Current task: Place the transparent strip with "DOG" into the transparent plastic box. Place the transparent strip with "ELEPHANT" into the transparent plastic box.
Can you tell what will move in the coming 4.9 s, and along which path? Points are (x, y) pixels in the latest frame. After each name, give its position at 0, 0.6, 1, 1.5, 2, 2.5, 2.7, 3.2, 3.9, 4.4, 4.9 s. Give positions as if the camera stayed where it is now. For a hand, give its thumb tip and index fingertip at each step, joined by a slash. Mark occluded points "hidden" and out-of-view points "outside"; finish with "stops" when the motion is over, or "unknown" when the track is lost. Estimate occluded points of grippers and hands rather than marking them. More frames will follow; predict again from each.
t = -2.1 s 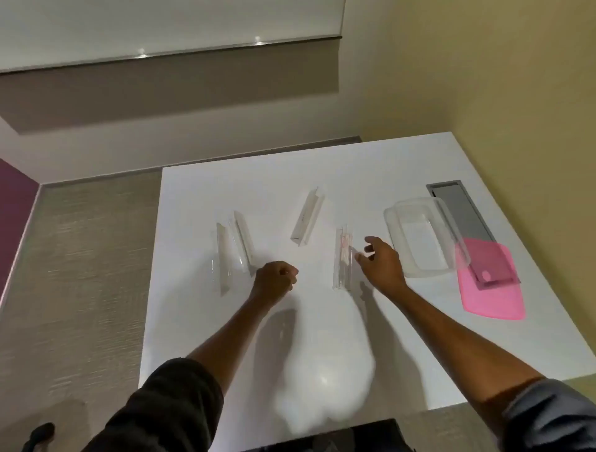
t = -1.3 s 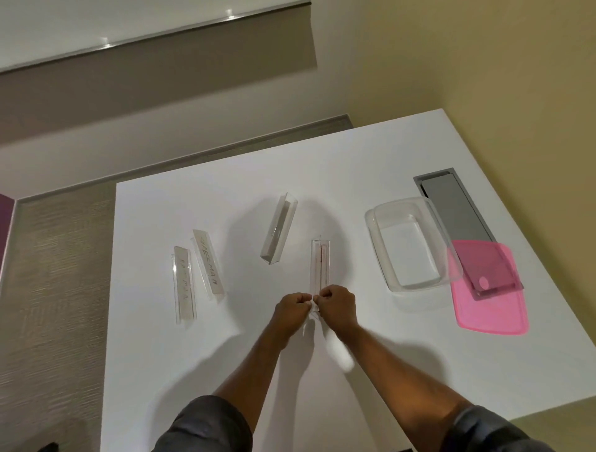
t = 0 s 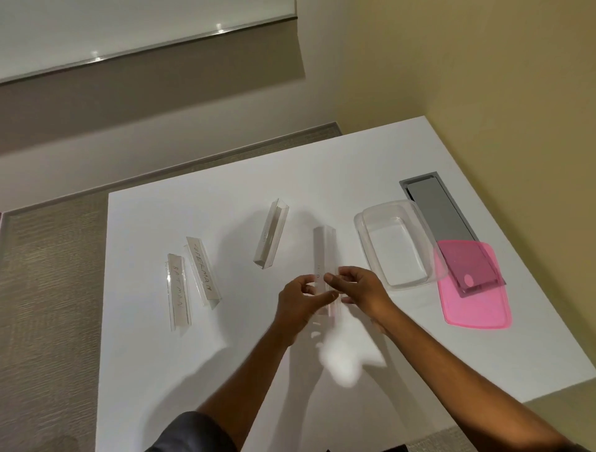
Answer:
transparent strip labeled DOG: (325, 270) (366, 259) (390, 251) (393, 248) (386, 252) (383, 251) stops
left hand: (338, 288)/(319, 277) (354, 277)/(355, 268) (380, 267)/(383, 264) (383, 268)/(383, 264) (381, 269)/(381, 265) (386, 268)/(386, 267) (378, 269)/(386, 272) (344, 271)/(348, 273) (257, 265)/(261, 268) (255, 262)/(262, 258) (261, 258)/(265, 253)
right hand: (327, 276)/(335, 280) (375, 266)/(371, 259) (401, 254)/(395, 250) (396, 251)/(404, 260) (386, 259)/(403, 265) (386, 260)/(394, 263) (385, 260)/(394, 261) (397, 245)/(394, 255) (280, 251)/(282, 258) (257, 251)/(274, 247) (274, 256)/(284, 247)

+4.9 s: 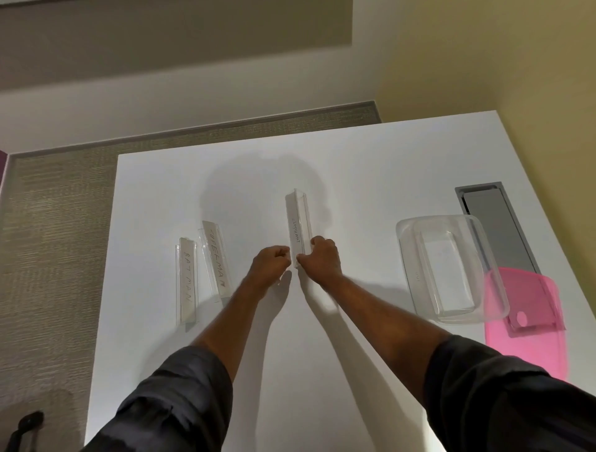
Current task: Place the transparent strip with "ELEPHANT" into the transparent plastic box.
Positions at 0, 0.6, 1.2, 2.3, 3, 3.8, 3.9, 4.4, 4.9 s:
transparent strip labeled ELEPHANT: (299, 227) (297, 244) (311, 252) (382, 272) (448, 275) (426, 276) stops
left hand: (287, 259)/(290, 252) (272, 230)/(271, 220) (274, 242)/(273, 229) (342, 236)/(350, 234) (415, 255)/(409, 237) (422, 284)/(413, 268) (422, 284)/(413, 269) (421, 284)/(409, 271) (335, 279)/(341, 277)
right hand: (301, 258)/(313, 248) (328, 265)/(322, 254) (352, 259)/(345, 258) (421, 298)/(413, 288) (477, 307)/(468, 285) (440, 300)/(448, 279) (438, 300)/(447, 279) (429, 300)/(446, 275) (424, 256)/(427, 243)

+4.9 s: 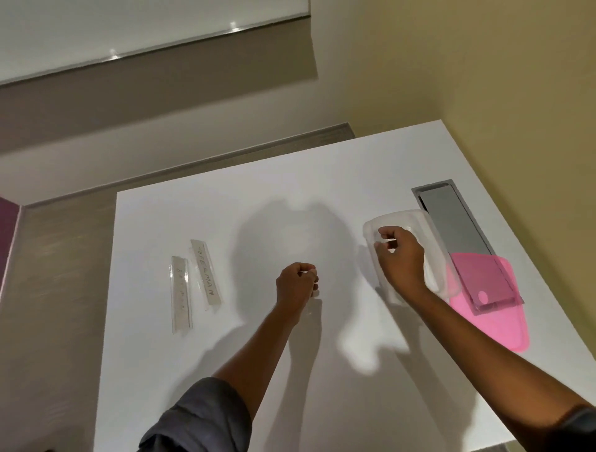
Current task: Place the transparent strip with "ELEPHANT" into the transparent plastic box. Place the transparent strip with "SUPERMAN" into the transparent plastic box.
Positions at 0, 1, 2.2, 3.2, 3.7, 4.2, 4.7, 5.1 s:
transparent strip labeled SUPERMAN: (206, 273) (200, 271) (225, 261) (308, 285) (372, 273) (415, 256) stops
left hand: (305, 274)/(311, 273) (206, 295)/(205, 298) (225, 294)/(227, 290) (270, 261)/(273, 263) (340, 238)/(343, 242) (387, 214)/(391, 234) (406, 218)/(412, 244) (406, 223)/(414, 252)
right hand: (377, 246)/(379, 234) (220, 309)/(221, 295) (236, 292)/(238, 287) (332, 314)/(327, 302) (395, 300)/(390, 286) (428, 280)/(432, 279) (429, 270)/(440, 277) (432, 272)/(436, 274)

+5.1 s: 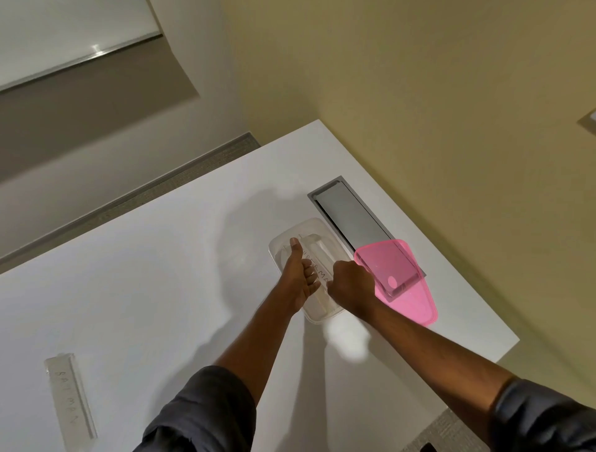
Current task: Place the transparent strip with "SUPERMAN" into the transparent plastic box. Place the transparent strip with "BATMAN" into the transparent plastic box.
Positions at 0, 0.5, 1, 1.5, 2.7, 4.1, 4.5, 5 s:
transparent strip labeled BATMAN: (71, 401) (71, 401) (71, 401) (71, 401) (61, 404) (90, 378) (138, 372) (207, 327)
left hand: (297, 240)/(312, 267) (301, 242)/(310, 272) (302, 242)/(317, 270) (264, 275)/(279, 276) outside/(40, 451) (87, 433)/(92, 421) (105, 395)/(115, 388) (184, 343)/(188, 338)
right hand: (335, 280)/(339, 281) (335, 275)/(334, 283) (338, 276)/(337, 283) (299, 274)/(298, 283) (93, 449)/(112, 439) (92, 433)/(102, 422) (165, 406)/(162, 387) (229, 351)/(220, 337)

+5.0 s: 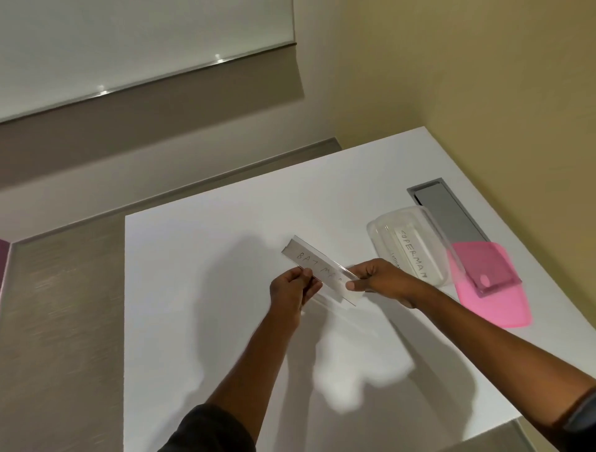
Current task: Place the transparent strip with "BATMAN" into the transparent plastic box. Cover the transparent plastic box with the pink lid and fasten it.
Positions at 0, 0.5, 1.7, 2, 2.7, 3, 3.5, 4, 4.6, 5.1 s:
transparent strip labeled BATMAN: (323, 270) (389, 257) (418, 247) (418, 246) (421, 250) (421, 250) (421, 250) (421, 250) (421, 250) hidden
pink plastic lid: (488, 283) (488, 283) (488, 283) (488, 283) (488, 283) (488, 283) (482, 285) (481, 281) (477, 255) (459, 247)
left hand: (310, 275)/(310, 273) (379, 258)/(376, 251) (432, 255)/(432, 259) (429, 261)/(437, 264) (434, 252)/(438, 256) (476, 263)/(485, 268) (489, 304)/(476, 297) (494, 302)/(478, 294) (510, 256)/(506, 260) (461, 263)/(457, 245)
right hand: (348, 287)/(339, 277) (411, 282)/(406, 269) (434, 260)/(434, 263) (435, 262)/(431, 267) (446, 252)/(444, 253) (504, 266)/(495, 261) (540, 313)/(535, 315) (534, 303)/(532, 301) (514, 276)/(517, 271) (519, 258)/(511, 265)

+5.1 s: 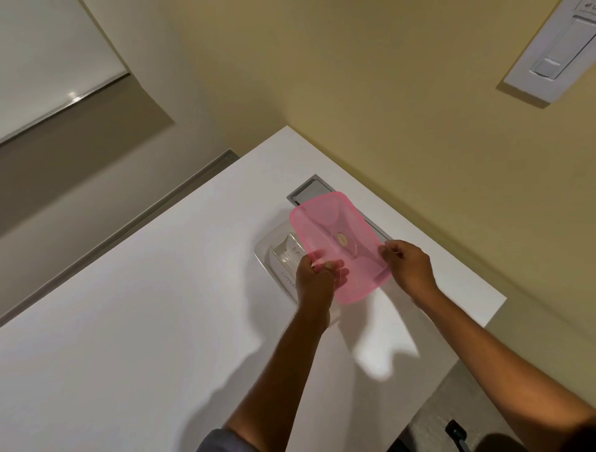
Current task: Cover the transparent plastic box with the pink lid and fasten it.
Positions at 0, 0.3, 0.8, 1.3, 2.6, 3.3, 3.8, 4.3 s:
pink plastic lid: (341, 246) (319, 252) (303, 262) stops
left hand: (332, 274)/(325, 256) (302, 274)/(294, 263) (287, 292)/(276, 279) (286, 294)/(271, 282) (285, 291)/(273, 284) (286, 294)/(278, 288) (285, 296)/(280, 291) (274, 282)/(271, 283)
right hand: (383, 247)/(380, 254) (362, 250)/(358, 256) (338, 255)/(340, 259) (337, 258)/(339, 261) (339, 254)/(340, 258) (339, 257)/(345, 269) (342, 270)/(348, 273) (332, 251)/(342, 258)

